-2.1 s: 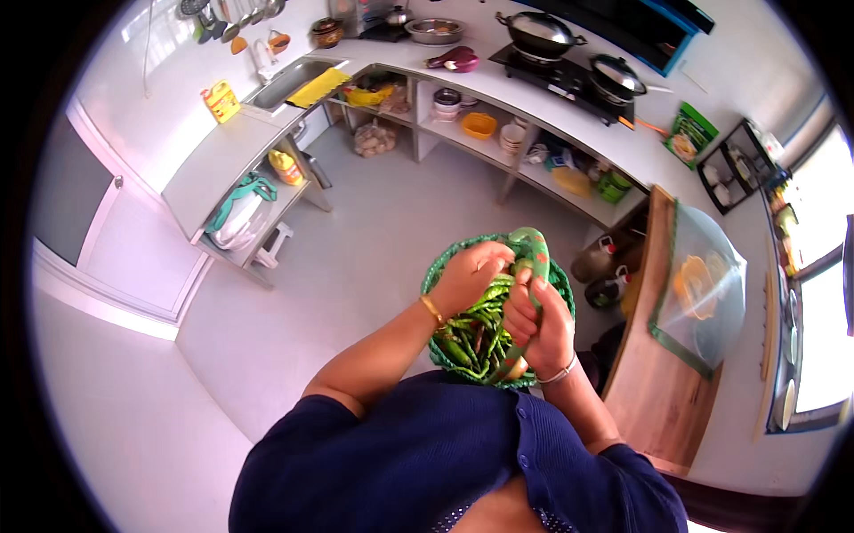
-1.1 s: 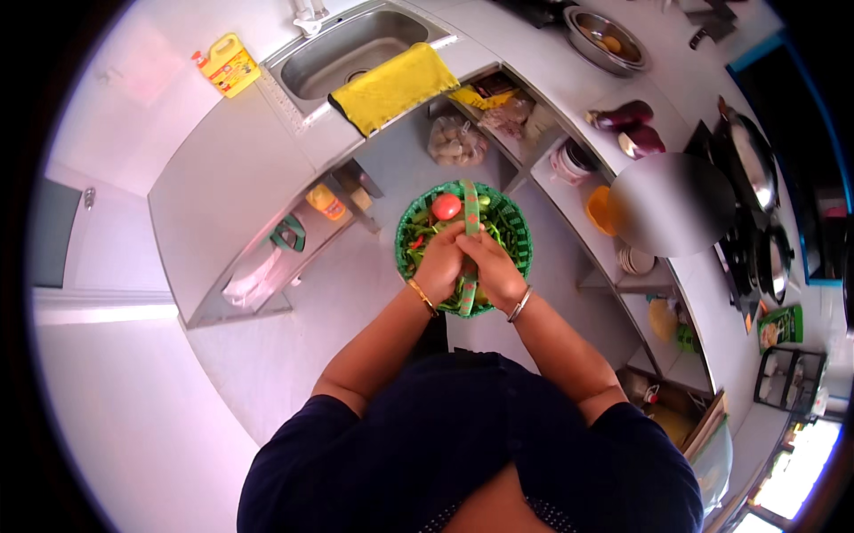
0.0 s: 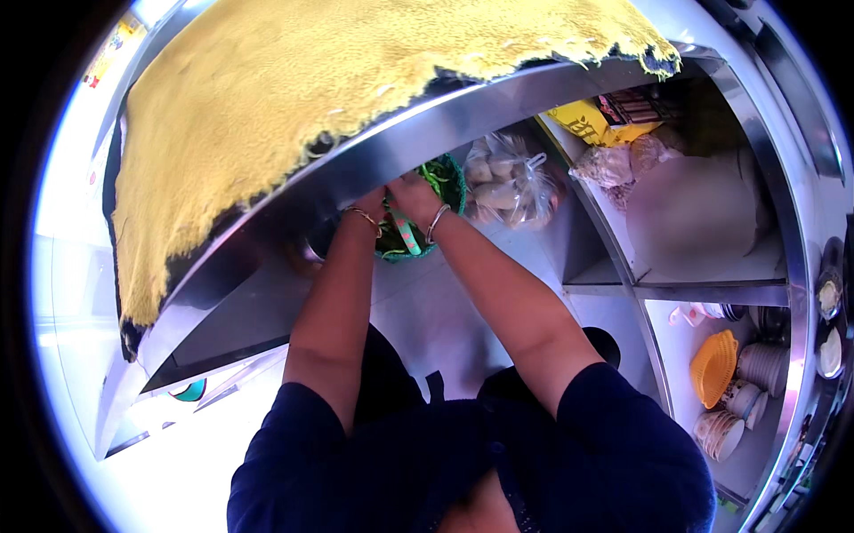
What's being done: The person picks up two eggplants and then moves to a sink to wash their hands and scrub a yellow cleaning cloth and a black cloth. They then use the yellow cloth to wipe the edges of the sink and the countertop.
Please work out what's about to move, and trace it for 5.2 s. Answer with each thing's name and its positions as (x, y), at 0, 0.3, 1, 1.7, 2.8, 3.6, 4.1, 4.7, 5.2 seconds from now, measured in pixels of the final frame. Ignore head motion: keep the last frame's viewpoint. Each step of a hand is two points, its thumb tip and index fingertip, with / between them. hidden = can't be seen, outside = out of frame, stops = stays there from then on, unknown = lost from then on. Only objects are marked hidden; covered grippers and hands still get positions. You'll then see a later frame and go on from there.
green woven basket of vegetables: (411, 208) (418, 196) (417, 185) (437, 163) (415, 185) stops
long purple eggplant: hidden hidden hidden hidden (848, 274) (404, 189) (397, 173) stops
round purple eggplant: (832, 340) (832, 340) (832, 340) (832, 340) (832, 340) (832, 340) (832, 340) (833, 341) (792, 247)
left hand: (379, 156)/(384, 159) (422, 160)/(404, 135) (408, 141)/(391, 121) (410, 117)/(419, 92) (819, 262)/(826, 216) (425, 234)/(403, 204) (537, 196)/(551, 154) unknown
right hand: (378, 173)/(379, 173) (470, 193)/(469, 176) (456, 177)/(461, 166) (451, 220)/(452, 217) (829, 321)/(833, 304) (404, 198)/(402, 190) (529, 188)/(552, 151) (840, 353)/(833, 371) (773, 314)/(830, 289)

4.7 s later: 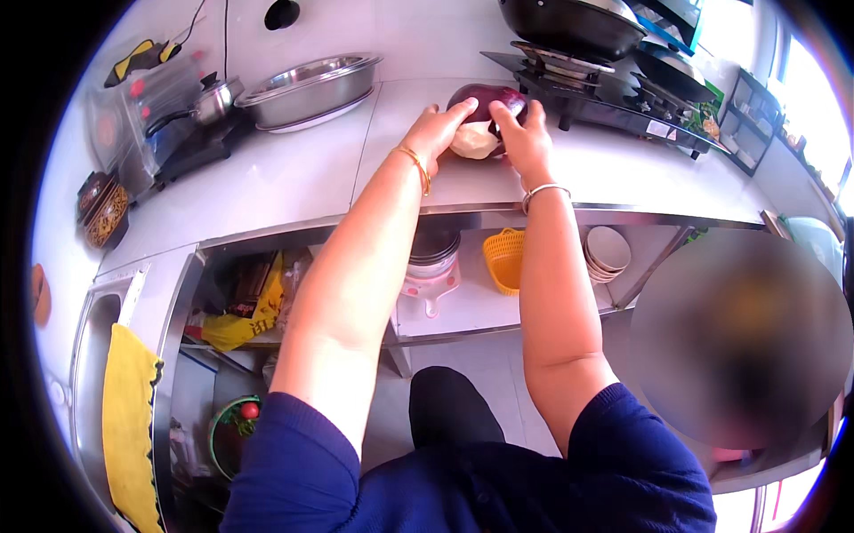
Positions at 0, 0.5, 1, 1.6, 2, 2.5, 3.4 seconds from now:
round purple eggplant: (486, 117) (262, 274) (253, 409) (231, 420) (207, 431) (150, 455) hidden
left hand: (473, 96)/(458, 112) (272, 320)/(214, 280) (264, 427)/(240, 427) (285, 442)/(276, 431) (237, 474)/(240, 444) (147, 504)/(160, 491) unknown
right hand: (493, 108)/(535, 107) (284, 319)/(302, 217) (269, 421)/(260, 397) (288, 435)/(283, 430) (233, 463)/(241, 452) (82, 401)/(114, 401) (63, 356)/(74, 371)

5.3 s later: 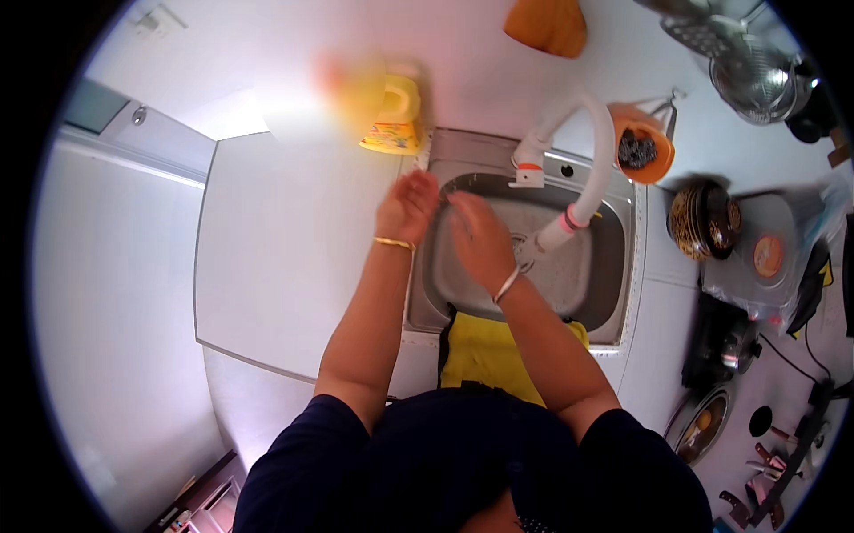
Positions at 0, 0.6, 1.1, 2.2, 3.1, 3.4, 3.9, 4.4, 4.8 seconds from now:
yellow cloth with black backing: (500, 357) (500, 357) (500, 357) (521, 314) (503, 277) (492, 262) (491, 244) (504, 247) (519, 263)
left hand: (403, 179)/(415, 172) (334, 101)/(348, 83) (374, 155)/(392, 145) (524, 303)/(538, 301) (537, 268)/(542, 273) (518, 234)/(527, 238) (507, 227)/(530, 231) (502, 228)/(521, 233) (510, 232)/(532, 233)
right hand: (458, 219)/(457, 198) (352, 93)/(340, 80) (425, 184)/(419, 164) (544, 313)/(560, 289) (536, 278)/(523, 270) (529, 243)/(509, 238) (513, 237)/(506, 228) (510, 238)/(501, 235) (526, 224)/(520, 222)

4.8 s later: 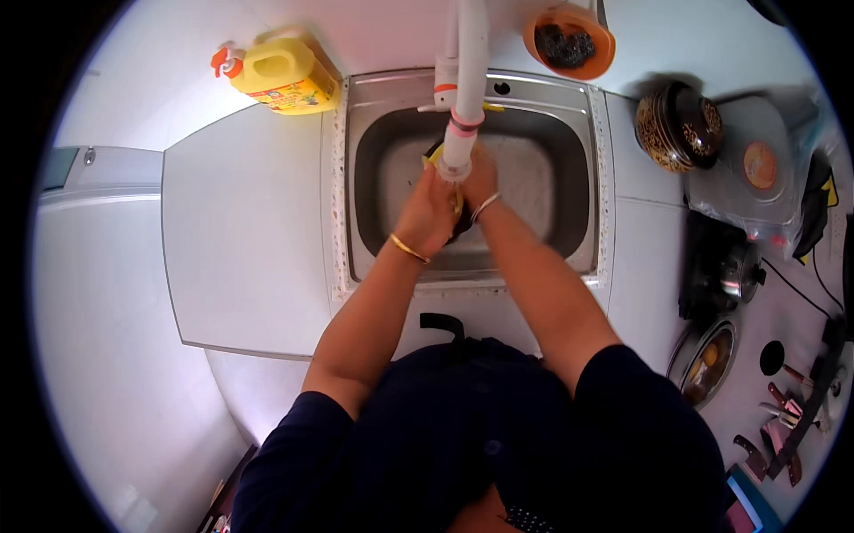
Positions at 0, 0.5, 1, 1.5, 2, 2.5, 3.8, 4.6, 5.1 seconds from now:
yellow cloth with black backing: (454, 197) (447, 193) (455, 197) (460, 212) (448, 211) (475, 181) (459, 194) (447, 201) (420, 203)
left hand: (426, 164)/(456, 161) (438, 177)/(454, 172) (432, 180)/(450, 181) (458, 203)/(455, 193) (401, 211)/(402, 192) (437, 190)/(452, 187) (436, 164)/(448, 165) (434, 170)/(449, 172) (447, 165)/(454, 160)
right hand: (450, 153)/(447, 153) (447, 166)/(458, 162) (450, 179)/(461, 172) (471, 211)/(467, 186) (490, 198)/(487, 190) (456, 188)/(456, 184) (459, 162)/(470, 150) (441, 176)/(455, 172) (424, 164)/(437, 157)

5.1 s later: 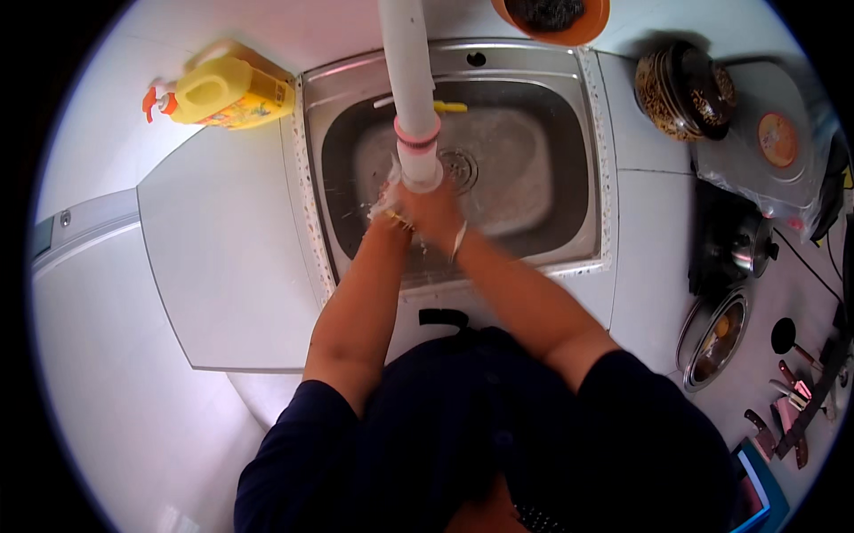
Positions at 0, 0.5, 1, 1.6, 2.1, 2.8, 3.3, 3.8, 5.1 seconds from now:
yellow cloth with black backing: (399, 197) (395, 182) (391, 165) (429, 165) (393, 176) (397, 197) (384, 203) (365, 196) (375, 195)
left hand: (424, 149)/(431, 141) (407, 164)/(422, 160) (410, 153)/(425, 150) (401, 154)/(421, 152) (413, 161)/(422, 157) (380, 160)/(399, 153) (395, 200)/(399, 193) (368, 190)/(374, 184) (411, 198)/(408, 192)
right hand: (395, 156)/(409, 145) (394, 191)/(396, 181) (372, 217)/(385, 204) (445, 149)/(440, 142) (407, 175)/(415, 167) (370, 184)/(379, 168) (360, 258)/(364, 242) (355, 193)/(364, 190) (354, 175)/(353, 175)

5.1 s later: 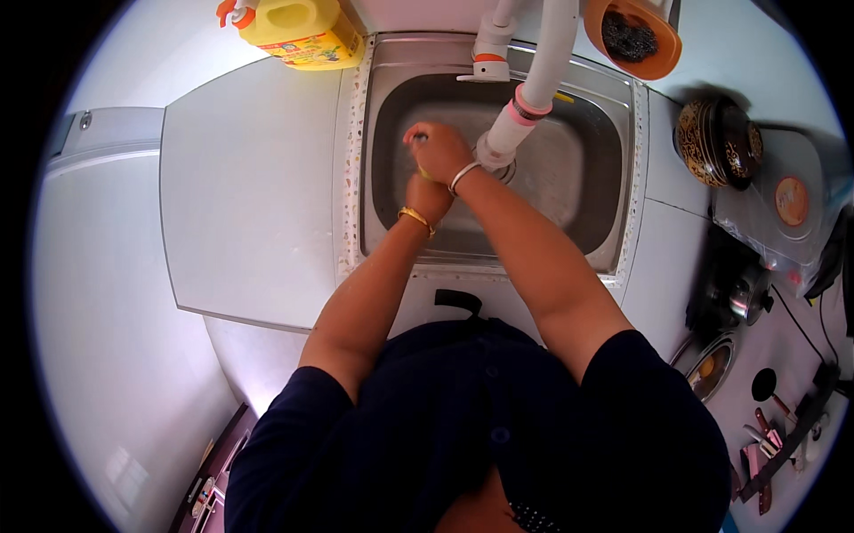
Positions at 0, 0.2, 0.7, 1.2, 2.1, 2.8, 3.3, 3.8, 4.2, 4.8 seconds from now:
yellow cloth with black backing: (426, 168) (456, 152) (496, 172) (478, 181) (489, 191) (469, 159) (467, 162) (478, 165) (478, 164) (488, 165)
left hand: (457, 180)/(456, 175) (475, 173)/(466, 162) (489, 175)/(486, 152) (453, 146)/(453, 128) (468, 189)/(480, 174) (471, 139)/(498, 151) (475, 143)/(497, 147) (456, 156)/(458, 158) (474, 148)/(490, 152) (481, 146)/(487, 141)
right hand: (413, 142)/(410, 142) (452, 123)/(448, 121) (513, 175)/(511, 152) (511, 188)/(508, 166) (498, 169)/(491, 160) (473, 145)/(482, 145) (463, 162)/(472, 162) (485, 155)/(483, 151) (449, 167)/(461, 163) (494, 141)/(498, 137)

